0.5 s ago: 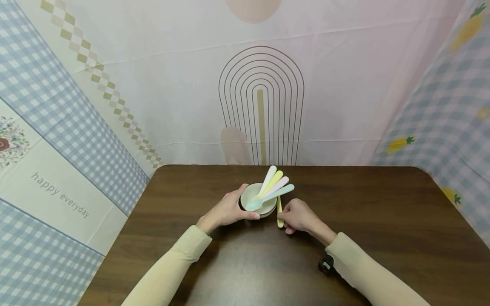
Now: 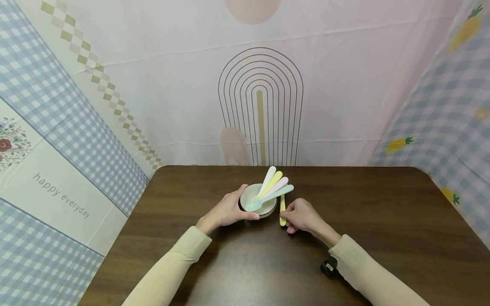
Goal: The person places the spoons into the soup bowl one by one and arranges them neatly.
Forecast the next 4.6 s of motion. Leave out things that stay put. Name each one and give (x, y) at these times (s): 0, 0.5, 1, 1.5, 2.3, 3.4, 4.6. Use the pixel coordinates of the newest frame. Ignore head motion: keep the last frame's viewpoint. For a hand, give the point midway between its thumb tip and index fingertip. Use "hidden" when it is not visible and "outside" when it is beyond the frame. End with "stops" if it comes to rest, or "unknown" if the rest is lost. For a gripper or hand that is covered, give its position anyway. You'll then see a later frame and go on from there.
yellow plastic spoon: (283, 205) (287, 202) (293, 200) (296, 198) (300, 194) (286, 198) (276, 202)
right hand: (284, 219) (288, 216) (293, 215) (295, 214) (298, 212) (293, 213) (292, 211)

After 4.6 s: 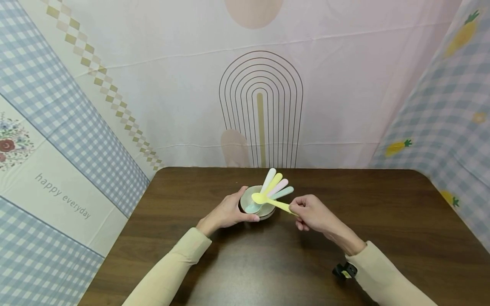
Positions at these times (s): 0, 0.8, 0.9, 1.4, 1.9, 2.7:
right hand: (292, 213) (291, 206) (290, 207) (287, 205) (286, 202) (287, 199)

